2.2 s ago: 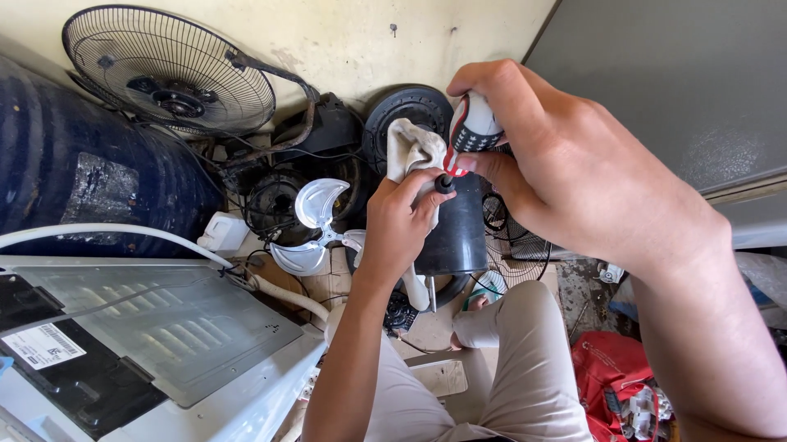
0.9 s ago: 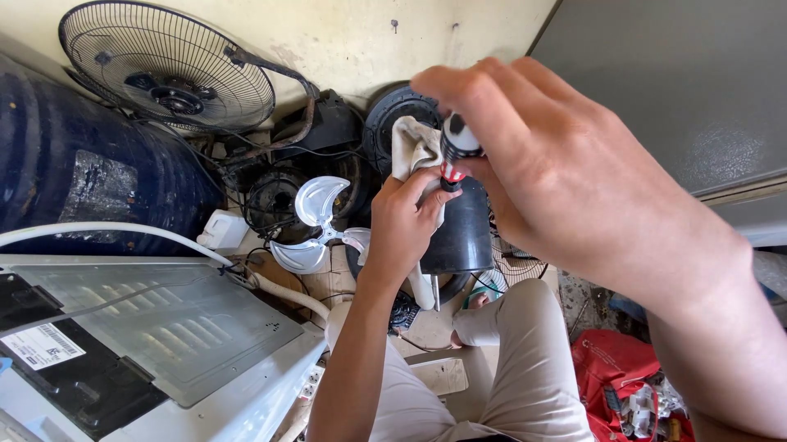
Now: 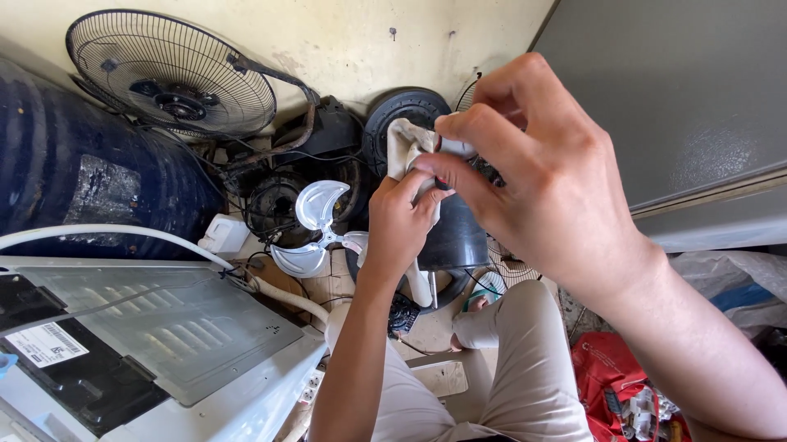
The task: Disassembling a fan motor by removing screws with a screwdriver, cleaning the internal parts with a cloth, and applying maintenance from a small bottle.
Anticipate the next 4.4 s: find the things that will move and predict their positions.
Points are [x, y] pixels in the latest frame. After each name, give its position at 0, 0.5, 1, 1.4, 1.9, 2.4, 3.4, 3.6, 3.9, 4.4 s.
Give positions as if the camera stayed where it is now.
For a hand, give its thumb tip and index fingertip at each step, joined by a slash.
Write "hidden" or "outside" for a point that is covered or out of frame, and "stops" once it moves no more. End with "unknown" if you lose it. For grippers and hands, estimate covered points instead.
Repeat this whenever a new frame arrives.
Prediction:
stars-and-stripes screwdriver: [453, 147] [449, 161] [452, 156] [443, 153] [450, 145] [446, 151] [455, 153] [466, 128] [454, 140] [457, 152]
right hand: [428, 145]/[448, 125] [452, 137]/[448, 117] [479, 144]/[444, 121] [456, 149]/[442, 116] [435, 147]/[446, 125] [465, 141]/[438, 124] [486, 141]/[457, 125] [448, 134]/[481, 99] [464, 123]/[452, 102] [453, 158]/[446, 104]

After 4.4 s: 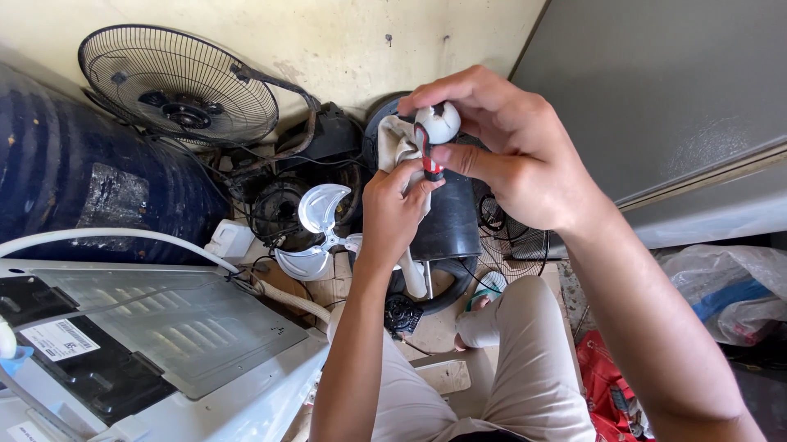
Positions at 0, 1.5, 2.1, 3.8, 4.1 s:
stars-and-stripes screwdriver: [434, 138] [449, 126] [439, 135] hidden hidden
white cloth: [397, 142] [405, 135] [404, 133] [419, 186] [420, 197]
small black knob: [434, 176] [434, 171] [436, 176] [442, 221] hidden
left hand: [427, 181]/[428, 171] [441, 181]/[433, 160] [448, 186]/[431, 162] [458, 221]/[442, 204] [428, 199]/[412, 234]
right hand: [431, 144]/[422, 94] [436, 131]/[446, 91] [430, 148]/[429, 111] unknown

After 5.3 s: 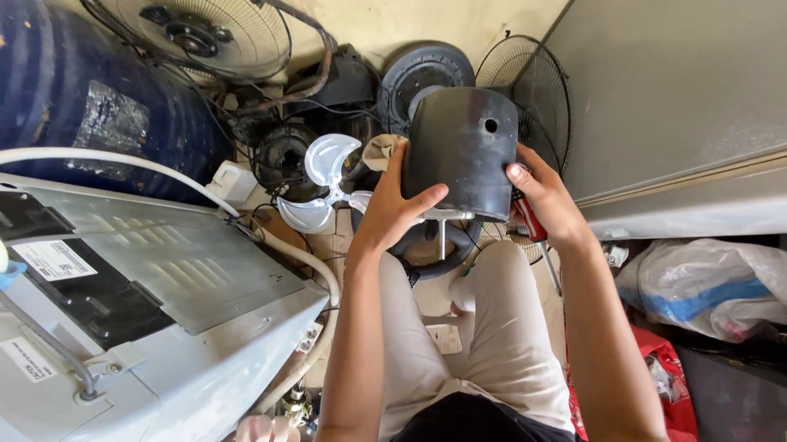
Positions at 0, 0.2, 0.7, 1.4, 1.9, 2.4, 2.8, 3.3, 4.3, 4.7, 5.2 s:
stars-and-stripes screwdriver: [531, 223] [534, 221] [525, 200] [531, 141] [531, 143] [489, 243] [464, 323] [445, 315] [453, 262] [457, 291] [448, 282]
white cloth: [381, 152] [379, 146] [365, 146] [355, 73] [302, 72] [240, 225] [250, 312] [329, 323] [371, 275] [379, 274] [387, 269]
black plastic motor cover: [461, 152] [460, 149] [441, 130] [442, 65] [408, 112] [316, 318] outside [366, 401] [417, 278] [432, 262] [426, 250]
left hand: [455, 190]/[409, 138] [454, 173]/[406, 133] [394, 139]/[387, 133] [392, 71]/[385, 48] [411, 153]/[336, 37] [358, 333]/[269, 187] [371, 417]/[276, 283] [391, 357]/[348, 294] [385, 274]/[370, 263] [393, 273]/[379, 263] [398, 268]/[394, 258]
right hand: [507, 161]/[508, 147] [504, 162]/[514, 141] [480, 158]/[496, 116] [500, 101]/[512, 40] [480, 117]/[487, 38] [443, 266]/[464, 141] [426, 364]/[443, 256] [435, 318]/[430, 281] [447, 266]/[451, 256] [453, 265]/[468, 260] [447, 263]/[462, 260]

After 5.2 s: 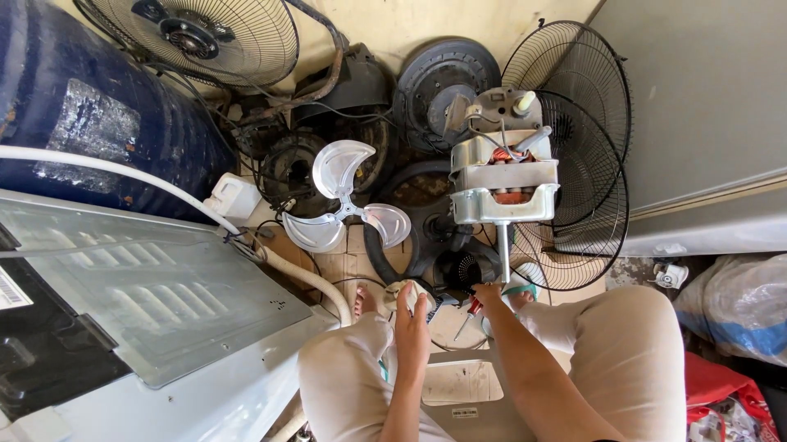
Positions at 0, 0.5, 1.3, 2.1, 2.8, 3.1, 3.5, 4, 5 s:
stars-and-stripes screwdriver: [473, 308] [480, 278] [396, 265] [386, 176] [393, 185] [405, 197] [408, 191] [415, 191] [411, 183]
white cloth: [406, 296] [399, 286] [489, 257] [534, 91] [529, 126] [513, 105] [545, 137] [543, 115] [554, 112]
metal fan motor: [504, 174] [504, 174] [504, 174] [504, 174] [492, 185] [493, 185] [498, 190] [496, 187] [495, 184]
left hand: [419, 295]/[413, 282] [423, 296]/[418, 280] [419, 262]/[425, 266] [410, 163]/[415, 161] [417, 175]/[429, 171] [443, 192]/[434, 176] [460, 201]/[439, 174] [477, 195]/[446, 167] [465, 182]/[446, 174]
right hand: [472, 286]/[489, 283] [497, 255]/[495, 252] [533, 265]/[524, 258] [556, 82]/[542, 71] [517, 110]/[521, 94] [499, 97]/[497, 57] [527, 128]/[522, 110] [535, 83]/[523, 60] [546, 97]/[533, 63]

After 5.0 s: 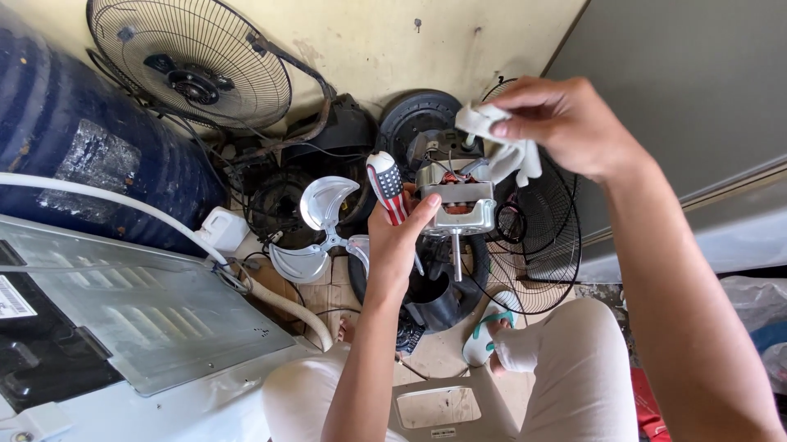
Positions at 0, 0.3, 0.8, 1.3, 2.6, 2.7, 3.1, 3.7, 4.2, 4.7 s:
stars-and-stripes screwdriver: [391, 199] [392, 199] [391, 198] [366, 180] [371, 163] [371, 165] [371, 161] [370, 162] [370, 161] [378, 166]
white cloth: [502, 141] [491, 157] [429, 137] [423, 132] [421, 143] [417, 144] [413, 142] [410, 147] [413, 138] [486, 137]
left hand: [435, 197]/[421, 193] [441, 200]/[421, 190] [435, 197]/[422, 195] [400, 169]/[402, 159] [412, 162]/[388, 180] [414, 163]/[390, 181] [412, 164]/[389, 175] [412, 163]/[390, 174] [411, 160]/[387, 178] [415, 162]/[396, 181]
right hand: [495, 130]/[483, 105] [461, 145]/[453, 128] [447, 134]/[419, 136] [441, 126]/[427, 136] [419, 133]/[429, 147] [419, 134]/[431, 147] [416, 147]/[413, 152] [415, 142]/[416, 147] [422, 141]/[414, 141] [470, 111]/[460, 108]

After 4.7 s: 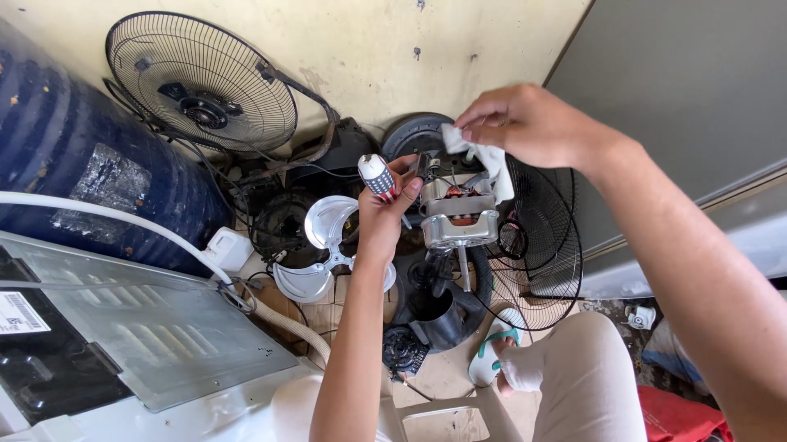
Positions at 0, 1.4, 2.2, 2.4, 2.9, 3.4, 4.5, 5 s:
stars-and-stripes screwdriver: [382, 184] [391, 199] stops
white cloth: [484, 155] [493, 215] [494, 253] [491, 248] [495, 255] [477, 226] [489, 224] [463, 213]
metal fan motor: [459, 206] [452, 205] [457, 203] [456, 203] [457, 207] [460, 198] [463, 194] [461, 187]
left hand: [418, 180]/[400, 199] [436, 189]/[416, 181] [431, 188]/[416, 182] [435, 186]/[419, 181] [433, 186]/[417, 183] [434, 184]/[418, 179] [437, 184]/[420, 179] [442, 181]/[423, 180]
right hand: [469, 130]/[460, 129] [504, 215]/[500, 211] [506, 238]/[501, 246] [506, 237]/[499, 241] [508, 246]/[500, 252] [474, 243]/[466, 242] [462, 241]/[448, 245] [466, 235]/[454, 234]

